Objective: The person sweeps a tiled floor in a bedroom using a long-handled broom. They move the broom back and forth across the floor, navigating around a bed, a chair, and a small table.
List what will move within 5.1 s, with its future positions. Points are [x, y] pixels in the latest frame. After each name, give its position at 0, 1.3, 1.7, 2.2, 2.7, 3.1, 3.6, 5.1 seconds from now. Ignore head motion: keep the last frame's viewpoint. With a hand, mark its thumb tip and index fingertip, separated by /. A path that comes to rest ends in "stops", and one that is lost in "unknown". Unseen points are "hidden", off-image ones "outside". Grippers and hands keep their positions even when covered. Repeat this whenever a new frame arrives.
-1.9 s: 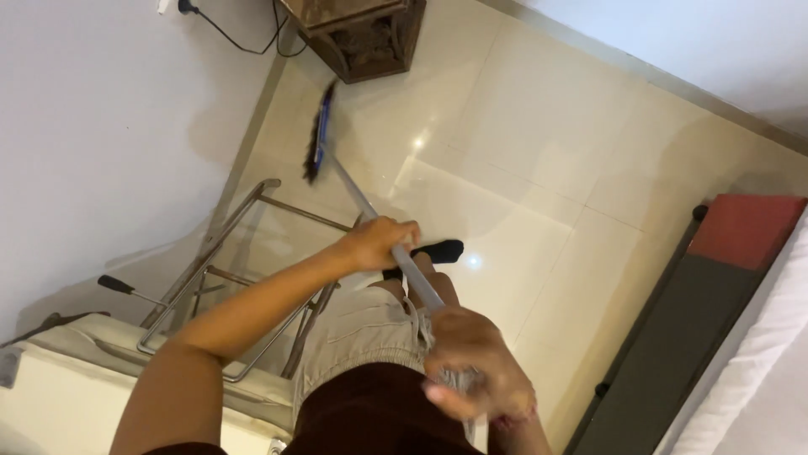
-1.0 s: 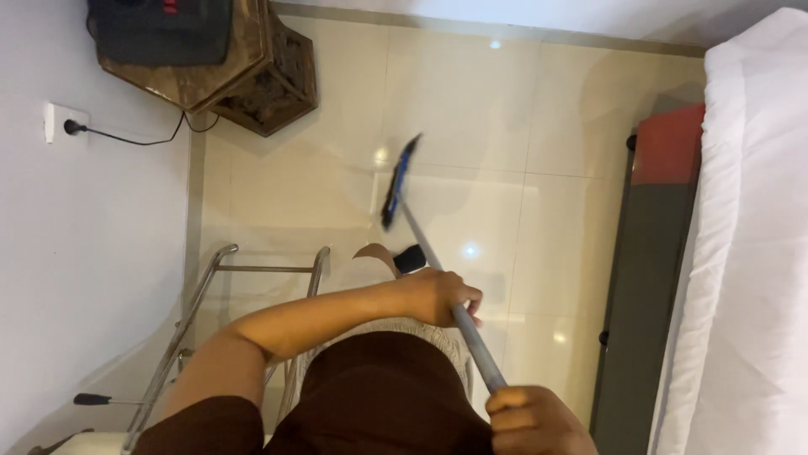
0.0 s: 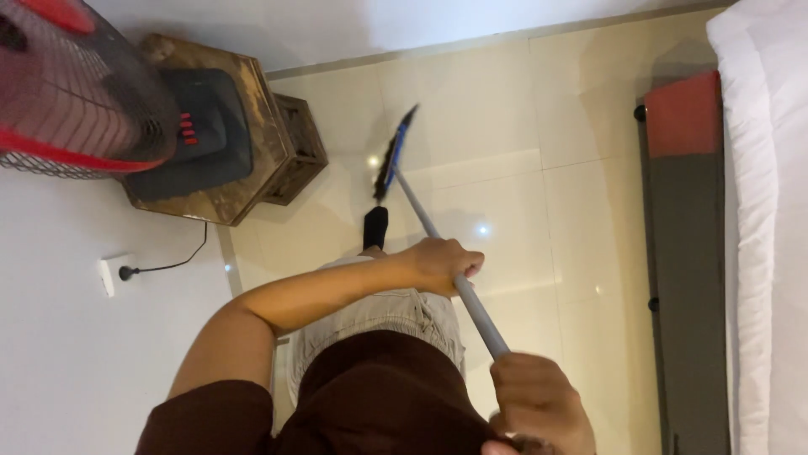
long-handled broom with grey handle and blue head: [429, 227] [486, 179] [599, 275] [555, 204] [632, 289] [649, 172] [647, 109] outside
left hand: [461, 290]/[462, 275] [472, 244]/[479, 241] [557, 332]/[564, 330] [515, 265]/[526, 260] [573, 335]/[579, 336] [584, 242]/[595, 244] [567, 182]/[575, 176] [770, 166]/[777, 172]
right hand: [474, 427]/[503, 433] [551, 293]/[564, 323] [627, 380]/[625, 406] [638, 353]/[629, 373] [679, 389]/[664, 409] [734, 322]/[704, 344] [727, 157]/[696, 178] outside

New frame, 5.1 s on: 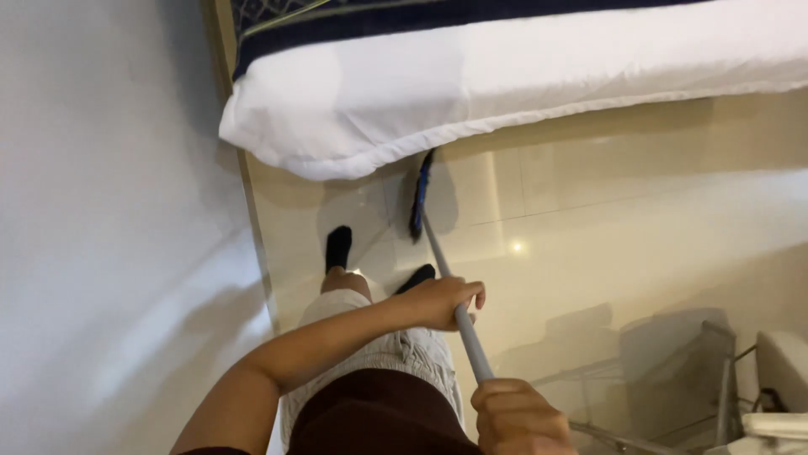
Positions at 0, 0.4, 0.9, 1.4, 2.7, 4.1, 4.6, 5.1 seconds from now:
long-handled broom with grey handle and blue head: [443, 268] [304, 259] [496, 271] [451, 247] [588, 277] [686, 229] [469, 303] [568, 255]
left hand: [468, 315]/[472, 302] [351, 307]/[353, 294] [461, 305]/[473, 304] [412, 280]/[428, 271] [538, 305]/[552, 294] [599, 256]/[606, 251] [406, 289]/[402, 292] [481, 230]/[489, 237]
right hand: [479, 452]/outside [378, 333]/[383, 354] [425, 409]/[425, 407] [523, 316]/[524, 329] [698, 343]/[677, 365] [673, 236]/[662, 253] [477, 293]/[453, 314] [603, 228]/[567, 235]

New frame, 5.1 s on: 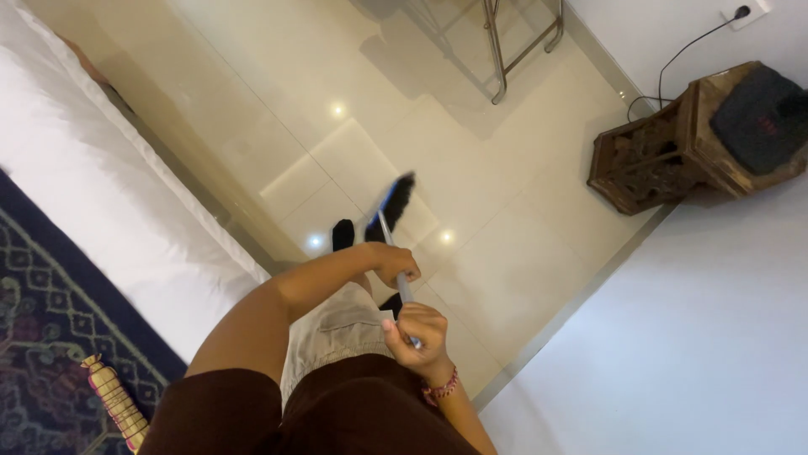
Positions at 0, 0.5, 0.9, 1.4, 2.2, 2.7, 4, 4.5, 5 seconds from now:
long-handled broom with grey handle and blue head: [390, 243] [426, 231] [365, 180] [330, 111] [293, 105] [352, 134] [463, 120] [502, 126] [479, 114]
left hand: [399, 289]/[401, 282] [460, 307]/[453, 297] [363, 233]/[371, 225] [386, 197]/[375, 189] [347, 184]/[341, 177] [378, 197]/[371, 189] [480, 186]/[478, 176] [518, 184]/[517, 172] [502, 177]/[503, 159]
right hand: [386, 320]/[413, 349] [424, 289]/[434, 310] [282, 182]/[299, 195] [317, 156]/[328, 188] [309, 157]/[329, 188] [305, 148]/[328, 162] [557, 139]/[566, 169] [569, 126]/[573, 152] [539, 107]/[539, 129]

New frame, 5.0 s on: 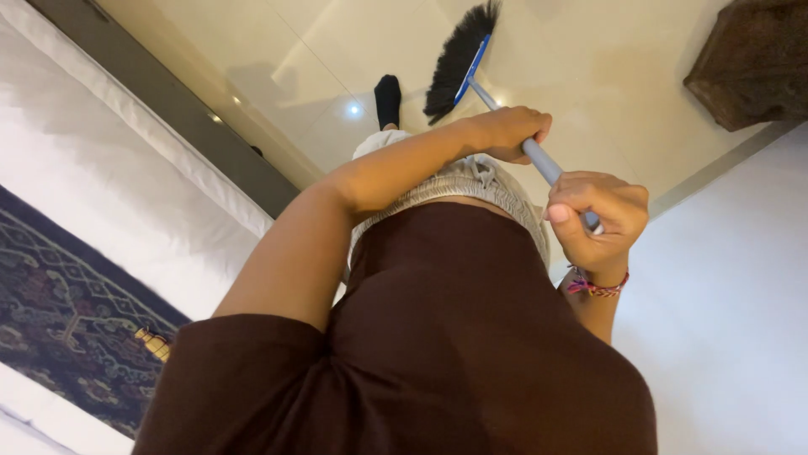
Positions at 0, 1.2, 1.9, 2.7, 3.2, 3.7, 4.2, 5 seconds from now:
long-handled broom with grey handle and blue head: [495, 109] [562, 111] [601, 112] [591, 27] outside outside outside outside
left hand: [528, 162]/[534, 137] [530, 413]/[531, 410] [635, 357]/[628, 362] outside [567, 115]/[582, 112] outside outside outside
right hand: [554, 199]/[554, 216] [658, 165]/[649, 189] [686, 163]/[678, 187] [645, 94]/[635, 122] [584, 69]/[616, 94] outside outside outside

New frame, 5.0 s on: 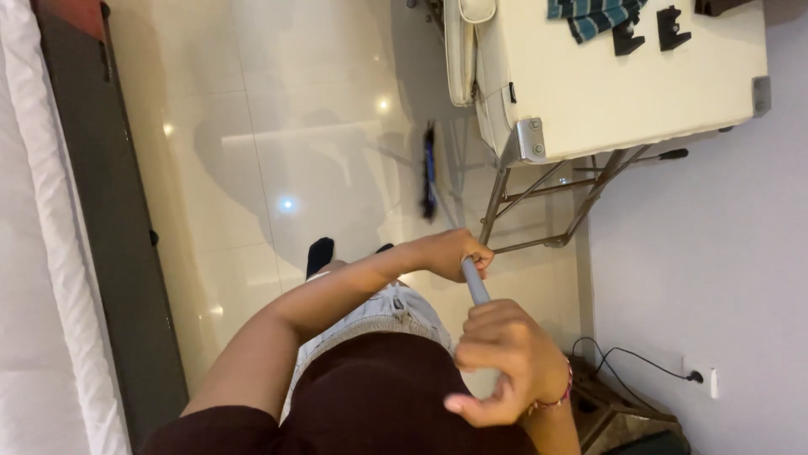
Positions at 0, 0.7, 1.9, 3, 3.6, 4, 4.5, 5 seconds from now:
long-handled broom with grey handle and blue head: [454, 227] [398, 186] outside outside [210, 145] outside [147, 39] [102, 248]
left hand: [475, 274]/[462, 268] [430, 241]/[420, 232] [366, 58]/[363, 48] [302, 30]/[298, 27] [269, 117]/[260, 124] outside outside [191, 206]/[178, 203]
right hand: [447, 390]/[476, 373] [378, 314]/[419, 315] outside outside [223, 31]/[251, 36] outside outside [90, 155]/[118, 161]

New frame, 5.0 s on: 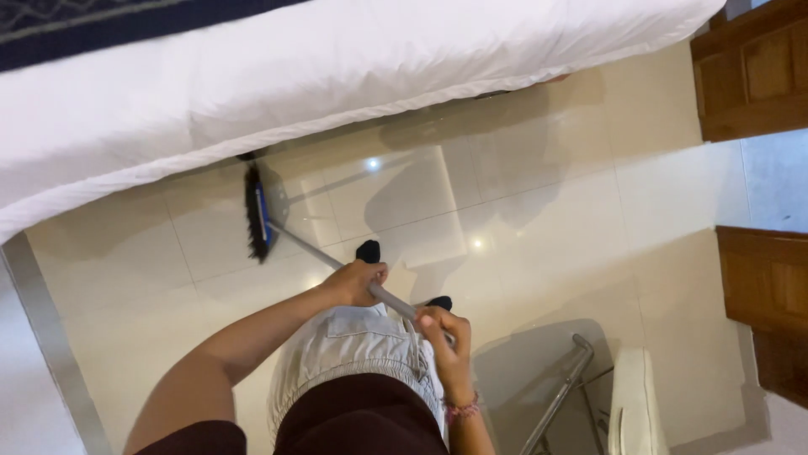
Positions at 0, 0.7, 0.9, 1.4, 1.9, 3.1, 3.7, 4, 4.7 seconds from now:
long-handled broom with grey handle and blue head: [332, 263] [468, 265] [412, 244] [605, 204] [570, 204] [653, 92] [744, 80] [721, 110] [715, 248]
left hand: [380, 298]/[381, 287] [503, 320]/[502, 308] [443, 301]/[445, 283] [598, 262]/[598, 256] [575, 275]/[578, 261] [626, 177]/[638, 162] [683, 176]/[699, 163] [642, 181]/[648, 172] [616, 290]/[611, 291]
right hand: [425, 321]/[422, 337] [524, 422]/[515, 430] [530, 321]/[547, 345] [662, 292]/[682, 316] [704, 316]/[727, 340] [782, 133]/[801, 158] outside [752, 103]/[781, 128] outside

